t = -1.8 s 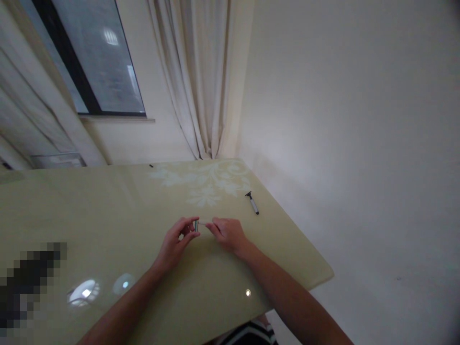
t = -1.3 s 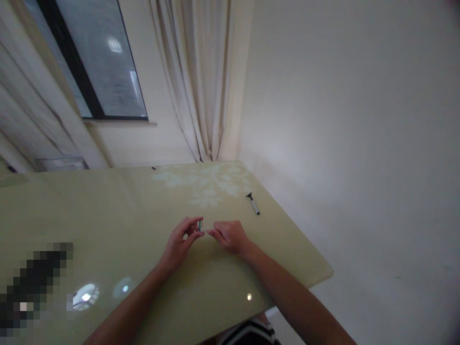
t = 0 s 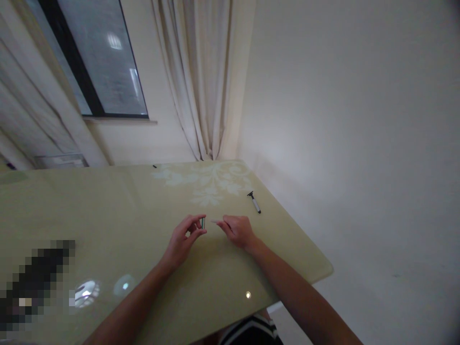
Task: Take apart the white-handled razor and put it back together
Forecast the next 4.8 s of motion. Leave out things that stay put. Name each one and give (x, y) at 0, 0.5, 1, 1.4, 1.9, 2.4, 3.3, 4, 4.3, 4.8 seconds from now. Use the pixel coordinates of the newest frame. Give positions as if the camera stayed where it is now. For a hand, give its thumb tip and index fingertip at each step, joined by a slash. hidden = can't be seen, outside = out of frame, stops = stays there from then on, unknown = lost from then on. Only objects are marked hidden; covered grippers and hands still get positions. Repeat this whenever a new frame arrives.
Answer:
white-handled razor: (256, 203) (256, 203) (256, 203) (256, 203) (256, 203) (256, 203) (252, 200) (191, 210) (188, 216) (188, 216)
razor blade cartridge: (203, 223) (203, 225) (204, 223) (228, 215) (240, 203) (239, 203) (177, 216) (171, 214) stops
razor blade cartridge: (250, 193) (250, 193) (250, 193) (250, 193) (250, 193) (250, 193) (248, 194) (187, 203) stops
white toothbrush: (218, 222) (212, 226) (233, 206) (275, 192) (271, 195) (269, 197) (265, 200) (265, 200) (265, 200) (260, 201)
left hand: (204, 228)/(206, 217) (205, 228)/(206, 217) (202, 229)/(203, 218) (230, 220)/(227, 213) (241, 207)/(238, 201) (241, 208)/(237, 203) (177, 218)/(177, 214) (172, 217)/(173, 212) stops
right hand: (214, 223)/(222, 230) (212, 225)/(219, 232) (226, 208)/(231, 217) (268, 189)/(261, 193) (263, 198)/(259, 203) (263, 199)/(261, 200) (252, 202)/(252, 201) (191, 212)/(191, 210) (205, 203)/(209, 204) (262, 206)/(259, 202)

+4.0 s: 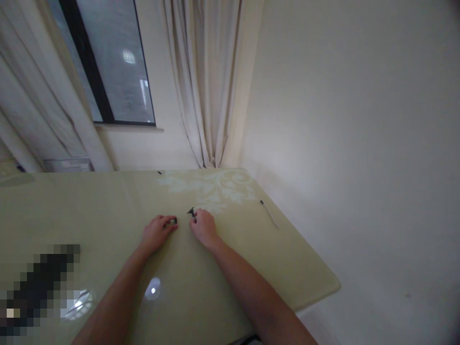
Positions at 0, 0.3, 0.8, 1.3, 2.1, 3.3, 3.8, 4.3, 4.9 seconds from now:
white-handled razor: (194, 218) (191, 223) (191, 223) (191, 223) (189, 225) (209, 235) (209, 236) (228, 215) (247, 209)
razor blade cartridge: (190, 210) (188, 210) (188, 210) (188, 210) (187, 211) (203, 232) (204, 235) (207, 224) (241, 214)
white toothbrush: (270, 214) (270, 214) (264, 210) (205, 217) (209, 219) stops
left hand: (175, 224)/(176, 218) (175, 223)/(175, 218) (175, 224)/(175, 218) (175, 225)/(173, 218) (196, 231)/(186, 240) (209, 238)/(210, 222) (210, 243)/(211, 228) (213, 230)/(212, 217) (238, 222)/(235, 208)
right hand: (194, 219)/(194, 217) (208, 211)/(212, 212) (265, 216)/(262, 212) (207, 223)/(204, 218) (211, 224)/(215, 225) (211, 232)/(210, 245) (212, 234)/(215, 246) (232, 203)/(226, 217) (253, 196)/(246, 207)

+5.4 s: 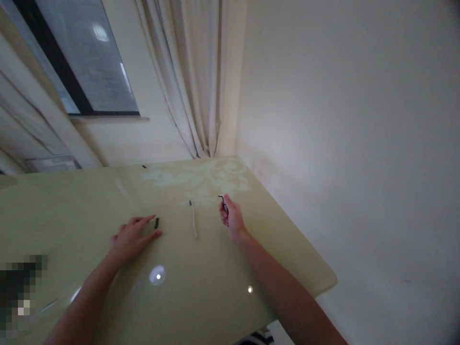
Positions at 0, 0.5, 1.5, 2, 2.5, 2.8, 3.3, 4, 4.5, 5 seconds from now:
white-handled razor: (225, 206) (207, 217) (208, 222) (206, 229) (209, 224) (206, 227) (205, 229) (204, 231) (205, 232) (205, 228)
razor blade cartridge: (157, 223) (182, 225) (195, 235) (195, 235) (190, 226) stops
left hand: (159, 228)/(154, 217) (187, 231)/(183, 219) (190, 230)/(190, 239) (196, 234)/(201, 240) (190, 232)/(196, 220) (190, 233)/(193, 218) (190, 234)/(194, 220) (191, 236)/(193, 221) stops
right hand: (225, 194)/(221, 210) (198, 221)/(198, 224) (196, 236)/(199, 230) (198, 240)/(198, 234) (200, 228)/(200, 229) (198, 229)/(196, 232) (197, 231)/(195, 235) (197, 233)/(195, 238) (196, 234)/(195, 238) (196, 231)/(201, 239)

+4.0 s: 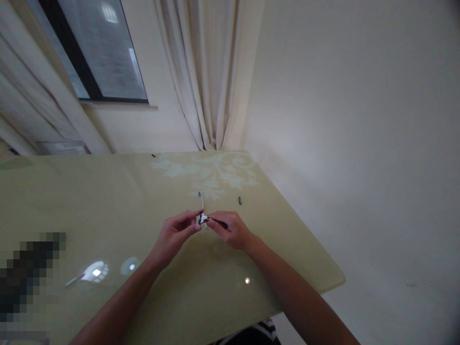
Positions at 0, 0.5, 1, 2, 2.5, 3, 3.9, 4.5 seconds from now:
white-handled razor: (214, 221) (215, 223) (215, 219) (214, 219) (246, 193) (252, 203) hidden hidden
razor blade cartridge: (200, 219) (200, 221) (201, 218) (201, 219) (237, 189) (247, 191) hidden hidden
white toothbrush: (203, 206) (203, 206) (203, 206) (203, 206) (203, 206) (198, 212) (252, 191) (260, 187)
left hand: (202, 225)/(203, 212) (202, 226)/(205, 213) (204, 225)/(204, 211) (203, 225)/(203, 213) (207, 235)/(212, 219) (201, 228)/(195, 228) (230, 209)/(229, 211) (236, 204)/(236, 193)
right hand: (208, 223)/(205, 228) (207, 224)/(204, 228) (207, 221)/(210, 229) (206, 222)/(208, 229) (239, 193)/(239, 196) (248, 195)/(249, 197) (244, 185)/(235, 197) (256, 181)/(242, 192)

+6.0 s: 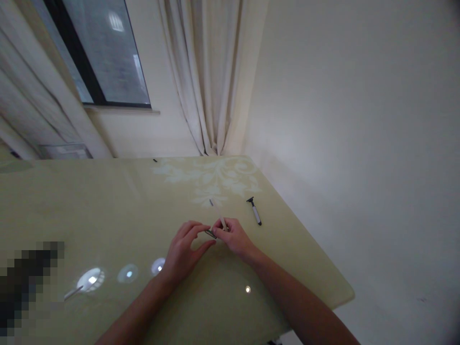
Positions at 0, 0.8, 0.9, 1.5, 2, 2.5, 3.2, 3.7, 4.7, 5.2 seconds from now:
razor blade cartridge: (211, 234) (208, 231) (200, 223) (197, 221) (196, 220) (197, 221) (199, 224) stops
white toothbrush: (221, 219) (215, 222) (223, 215) (214, 221) (215, 222) (215, 224) (218, 223) (219, 224) (215, 227) (218, 224)
left hand: (212, 240)/(210, 228) (208, 236)/(209, 222) (202, 229)/(202, 216) (198, 226)/(198, 213) (198, 225)/(198, 213) (198, 226)/(198, 213) (200, 229)/(201, 216) stops
right hand: (212, 229)/(214, 233) (217, 222)/(212, 229) (224, 215)/(216, 223) (216, 225)/(211, 233) (218, 223)/(213, 230) (217, 223)/(216, 230) (217, 223)/(214, 225) (215, 226)/(214, 227) (215, 224)/(216, 227) (216, 222)/(218, 227)

